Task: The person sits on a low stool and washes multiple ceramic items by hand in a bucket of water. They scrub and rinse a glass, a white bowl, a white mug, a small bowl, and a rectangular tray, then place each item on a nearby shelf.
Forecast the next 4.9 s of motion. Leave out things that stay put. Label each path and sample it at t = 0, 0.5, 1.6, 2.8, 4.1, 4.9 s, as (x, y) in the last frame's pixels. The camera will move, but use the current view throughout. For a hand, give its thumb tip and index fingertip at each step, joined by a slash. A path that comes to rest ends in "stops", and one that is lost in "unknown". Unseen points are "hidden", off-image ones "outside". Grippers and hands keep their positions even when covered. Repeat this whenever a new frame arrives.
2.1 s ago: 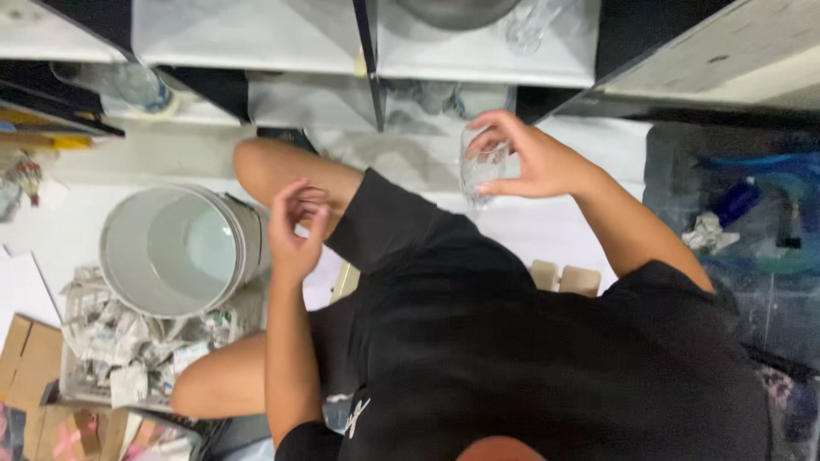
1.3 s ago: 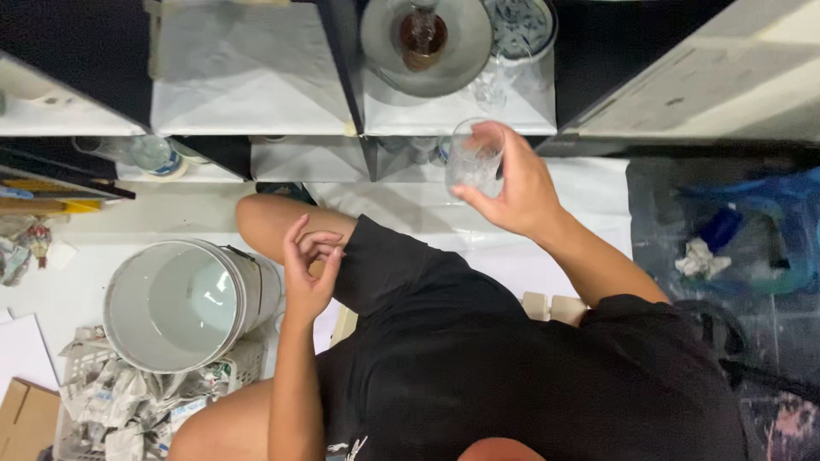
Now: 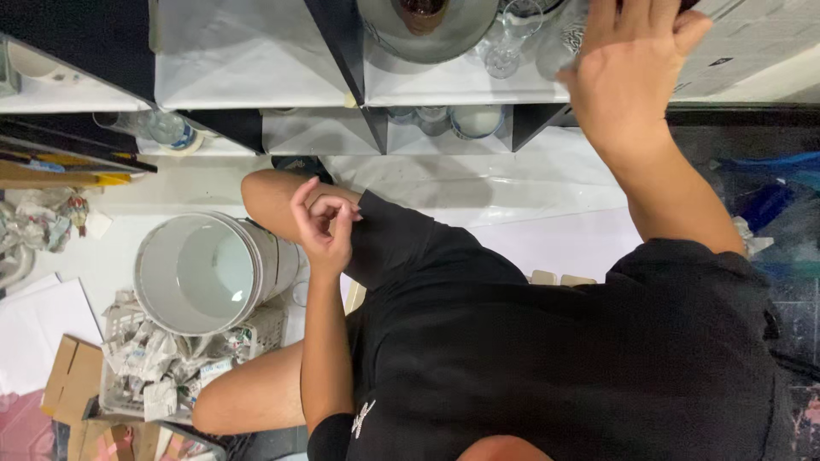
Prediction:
small white ceramic bowl: hidden hidden hidden (210, 314) (284, 301) (296, 303)
left hand: (347, 206)/(315, 179) (370, 202)/(348, 175) (273, 283)/(258, 271) (215, 335)/(209, 336) (285, 323)/(276, 322) (295, 312)/(292, 316)
right hand: (578, 75)/(605, 6) (586, 72)/(603, 17) (322, 131)/(326, 135) (212, 298)/(210, 293) (285, 285)/(282, 282) (286, 299)/(294, 293)

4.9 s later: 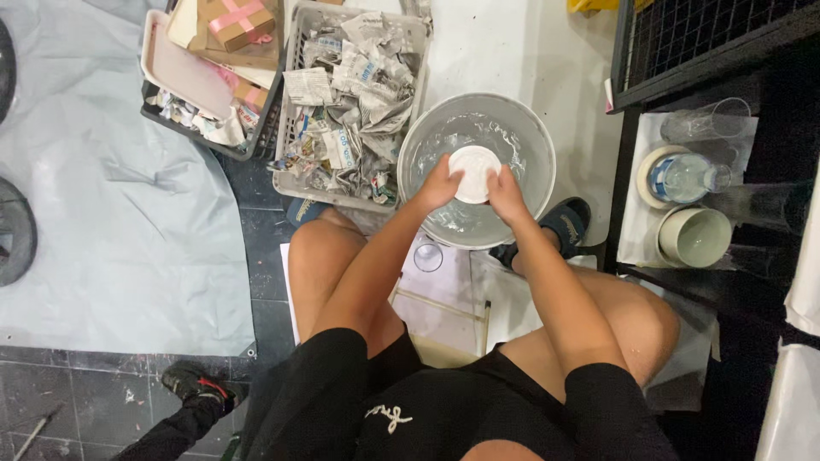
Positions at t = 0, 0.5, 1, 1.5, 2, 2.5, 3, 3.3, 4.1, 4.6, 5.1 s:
small white ceramic bowl: (474, 174) (486, 159) (471, 152) (504, 129) (508, 140) (517, 155) (608, 201) (806, 413) outside outside outside
left hand: (463, 170)/(457, 157) (459, 168)/(452, 139) (459, 184)/(462, 171) (458, 190)/(456, 177) (467, 188)/(468, 171) (475, 193)/(475, 179) (567, 187)/(552, 201) (731, 314)/(712, 324) (795, 374)/(808, 363) outside outside
right hand: (486, 169)/(487, 174) (496, 160)/(498, 148) (485, 159)/(480, 141) (519, 135)/(520, 121) (517, 142)/(524, 129) (531, 147)/(534, 137) (632, 195)/(634, 180) (776, 415)/(819, 412) outside outside outside

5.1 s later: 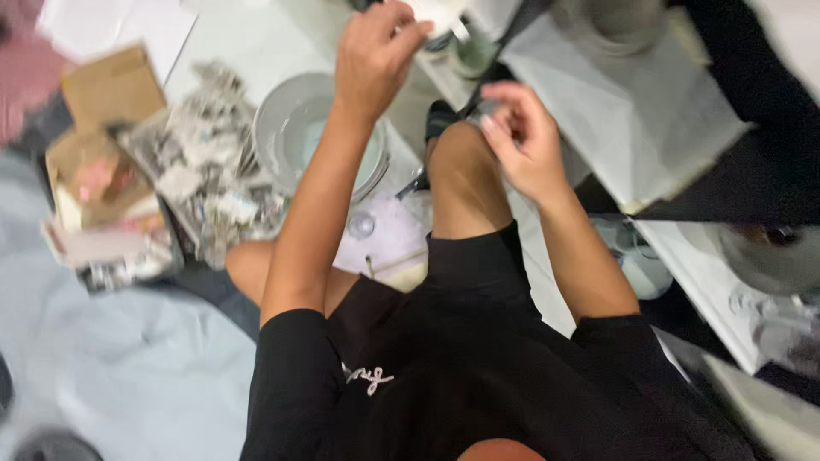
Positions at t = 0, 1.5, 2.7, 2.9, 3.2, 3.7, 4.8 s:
white mug with colorful pattern: (433, 13) (331, 182) (271, 192) (269, 194) (278, 191) (291, 195) hidden
left hand: (417, 43)/(421, 34) (297, 214)/(285, 208) (291, 198)/(269, 188) (292, 206)/(252, 181) (293, 207)/(263, 189) (301, 212)/(277, 204) unknown
right hand: (489, 118)/(490, 93) (337, 180)/(351, 175) (279, 186)/(268, 176) (270, 218)/(256, 193) (273, 227)/(272, 210) (279, 222)/(277, 210) (298, 191)/(306, 178)

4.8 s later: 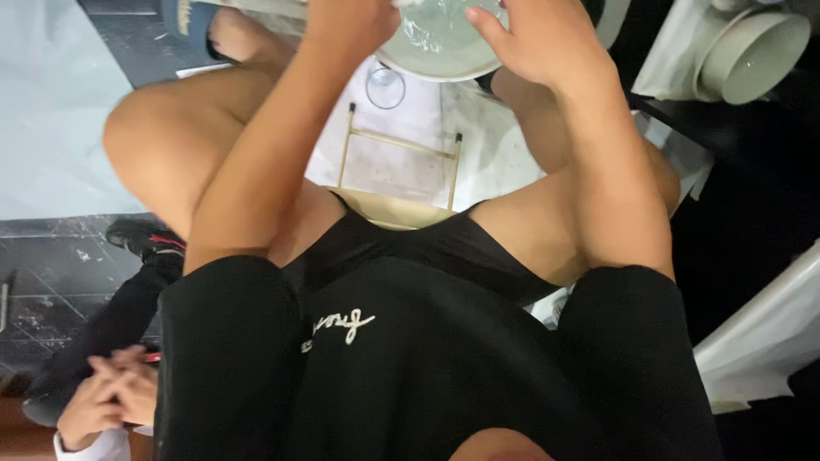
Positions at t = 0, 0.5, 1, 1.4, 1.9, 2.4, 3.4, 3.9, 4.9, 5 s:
right hand: (471, 18)/(492, 1) outside outside outside outside outside/(484, 18) outside/(492, 3) outside outside outside

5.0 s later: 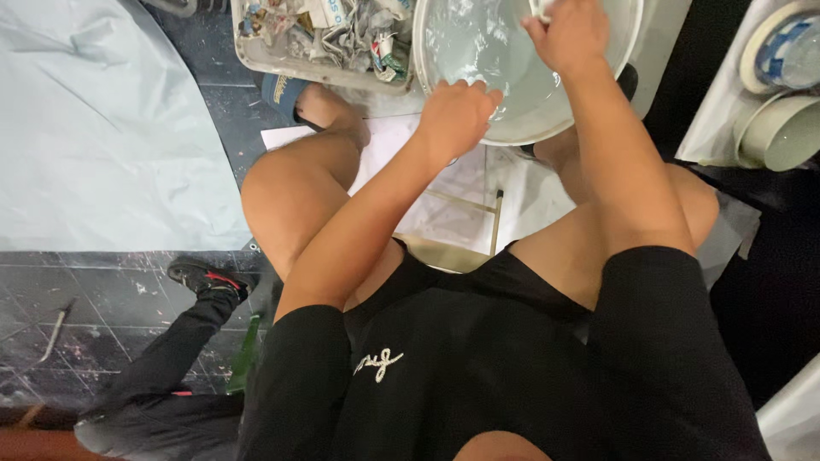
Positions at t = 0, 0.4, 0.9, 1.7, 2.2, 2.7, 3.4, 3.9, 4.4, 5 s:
white mug with colorful pattern: (541, 8) (493, 32) (486, 44) (518, 55) (505, 30) (495, 38) (493, 30) (516, 78) (506, 80) (496, 80)
left hand: (481, 124)/(489, 104) (481, 119)/(485, 106) (481, 106)/(490, 94) (476, 105)/(462, 88) (474, 110)/(469, 84) (469, 115)/(465, 89) (448, 75)/(441, 39) (495, 115)/(520, 27) (505, 105)/(493, 57) (501, 101)/(482, 79)
right hand: (528, 24)/(549, 23) (508, 37)/(513, 57) (496, 52)/(493, 61) (527, 56)/(511, 79) (524, 33)/(528, 45) (506, 48)/(507, 66) (512, 36)/(498, 42) (534, 91)/(525, 105) unknown

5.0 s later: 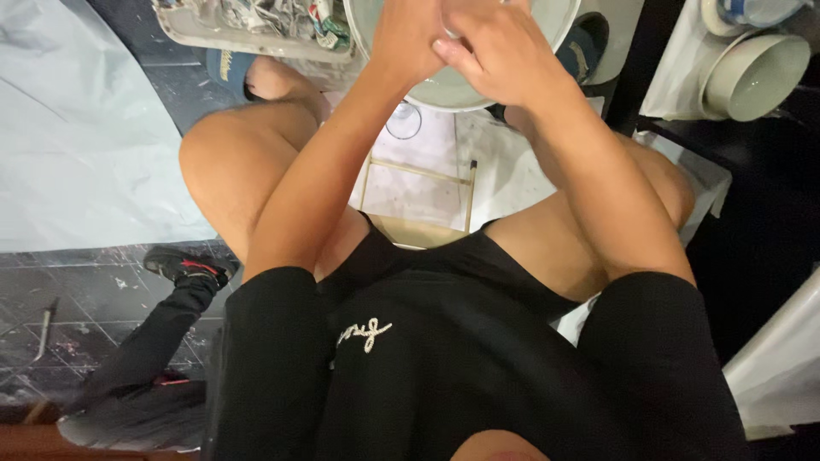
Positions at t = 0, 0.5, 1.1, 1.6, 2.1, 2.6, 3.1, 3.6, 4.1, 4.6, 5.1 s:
white mug with colorful pattern: (459, 13) (462, 12) (457, 12) (454, 13) (451, 6) (454, 3) (448, 4) (437, 11) (419, 23) (445, 62) hidden
left hand: (467, 37)/(444, 13) (460, 45)/outside (456, 60)/outside (459, 54)/outside (456, 46)/outside (453, 44)/outside (453, 42)/outside (440, 52)/outside (425, 64)/outside (449, 97)/(436, 34) (423, 80)/(411, 18)
right hand: (441, 52)/(453, 37) (434, 73)/(435, 41) (426, 89)/(440, 34) (434, 65)/(446, 36) (442, 57)/(436, 43) (430, 66)/(431, 18) (442, 55)/(435, 49) (503, 1)/(478, 11) (487, 14)/(477, 9) (464, 37)/(465, 13) (470, 45)/(466, 17)

